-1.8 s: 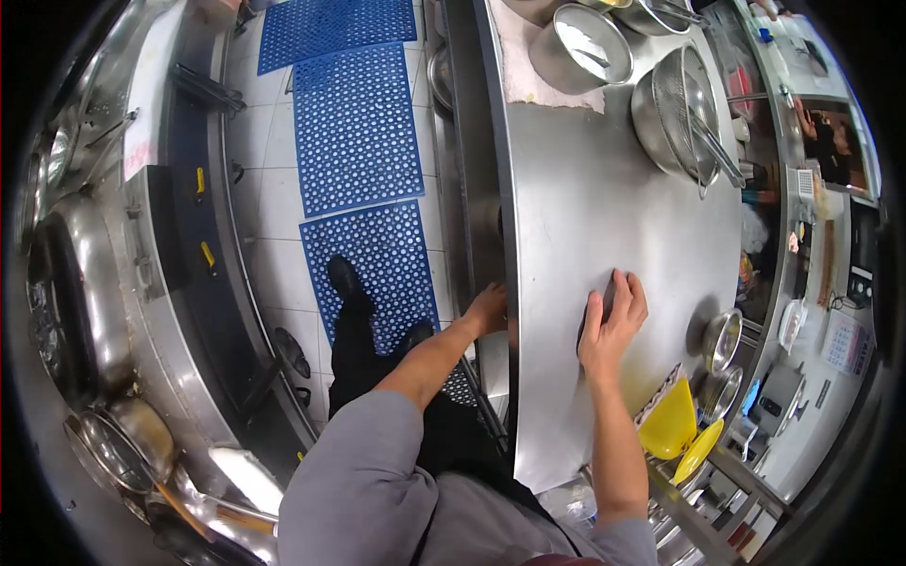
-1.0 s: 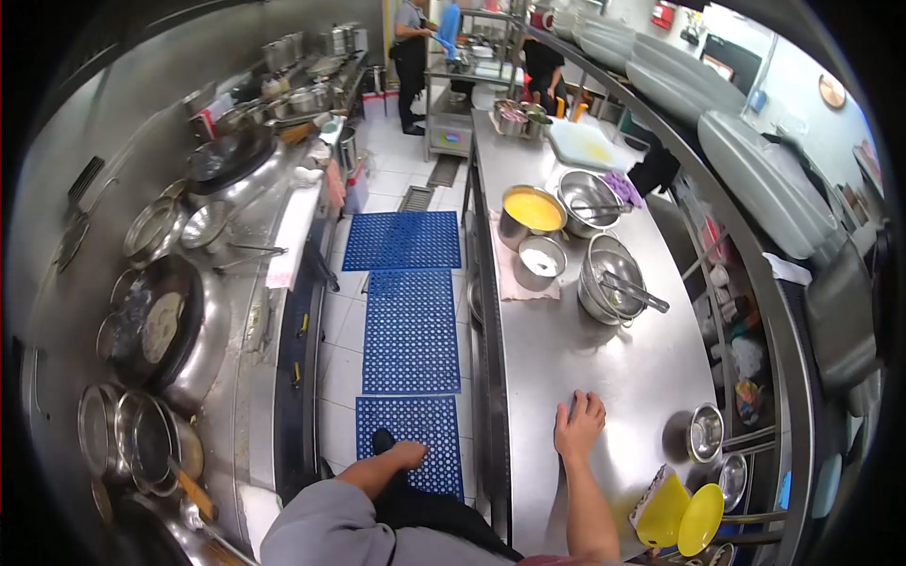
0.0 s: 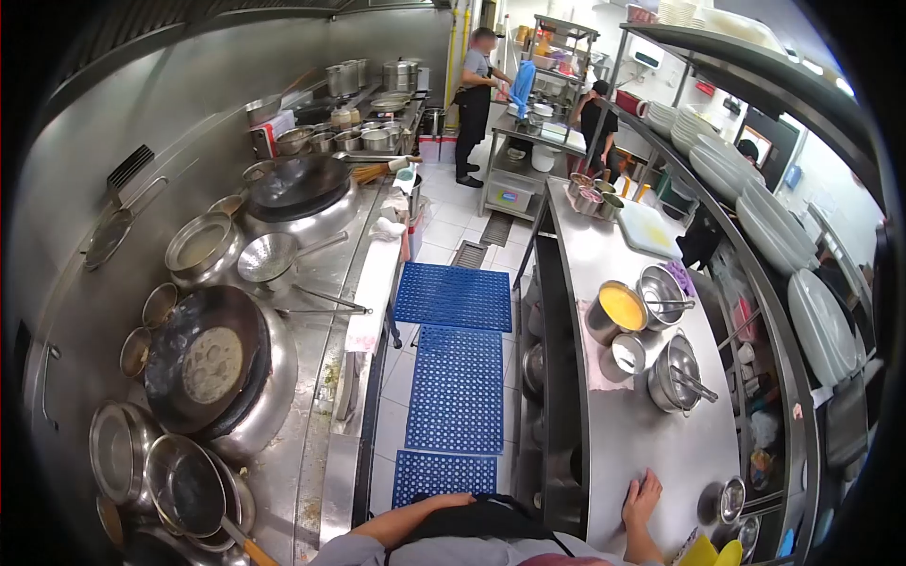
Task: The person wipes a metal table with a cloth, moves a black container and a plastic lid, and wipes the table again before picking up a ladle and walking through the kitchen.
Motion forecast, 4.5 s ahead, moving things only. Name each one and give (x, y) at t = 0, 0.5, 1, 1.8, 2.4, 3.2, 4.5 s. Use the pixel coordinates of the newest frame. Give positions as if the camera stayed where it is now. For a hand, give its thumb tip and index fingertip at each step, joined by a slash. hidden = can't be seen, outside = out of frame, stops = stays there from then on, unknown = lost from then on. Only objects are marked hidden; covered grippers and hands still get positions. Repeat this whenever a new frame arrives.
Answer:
left hand: (476, 504)/(475, 508) (436, 501)/(438, 503) (408, 533)/(411, 537) outside outside outside outside
right hand: (636, 482)/(650, 471) (486, 415)/(486, 407) (473, 428)/(476, 426) (438, 478)/(443, 472) (424, 513)/(428, 503) (437, 493)/(441, 490) outside

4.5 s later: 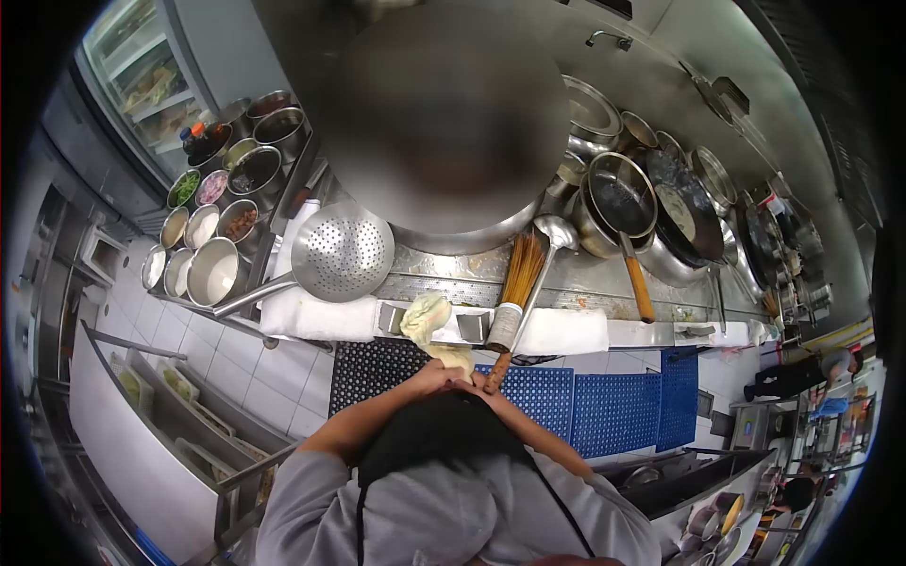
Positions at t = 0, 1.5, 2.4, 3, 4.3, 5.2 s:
long steel ladle with wooden grip: (531, 300) (610, 70) (555, 281) (505, 325) hidden hidden
left hand: (461, 374)/(466, 374) (374, 400)/(368, 399) (327, 398)/(325, 397) (280, 434)/(282, 430) (280, 428)/(280, 435) (147, 398)/(151, 406)
right hand: (458, 385)/(459, 386) (595, 92)/(595, 94) (535, 349)/(537, 341) (510, 320)/(520, 325) (240, 359)/(260, 357) (110, 342)/(113, 324)

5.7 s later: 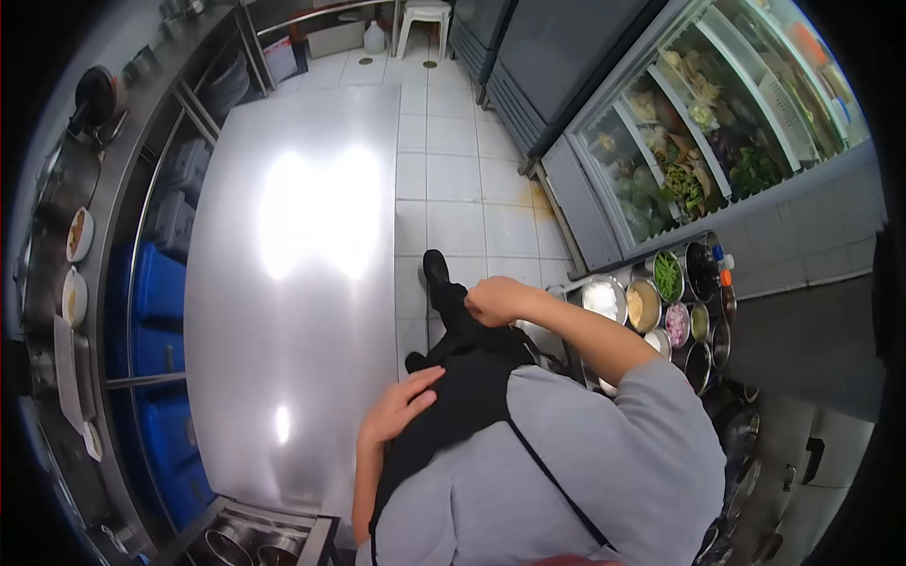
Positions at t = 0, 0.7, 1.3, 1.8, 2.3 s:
left hand: (434, 394)/(440, 372) (465, 163)/(453, 177) (485, 114)/(483, 119) (466, 60)/(470, 63) (430, 42)/(431, 50)
right hand: (484, 314)/(484, 313) (532, 221)/(529, 226) (520, 187)/(523, 194) (522, 131)/(528, 133) (483, 78)/(487, 79)

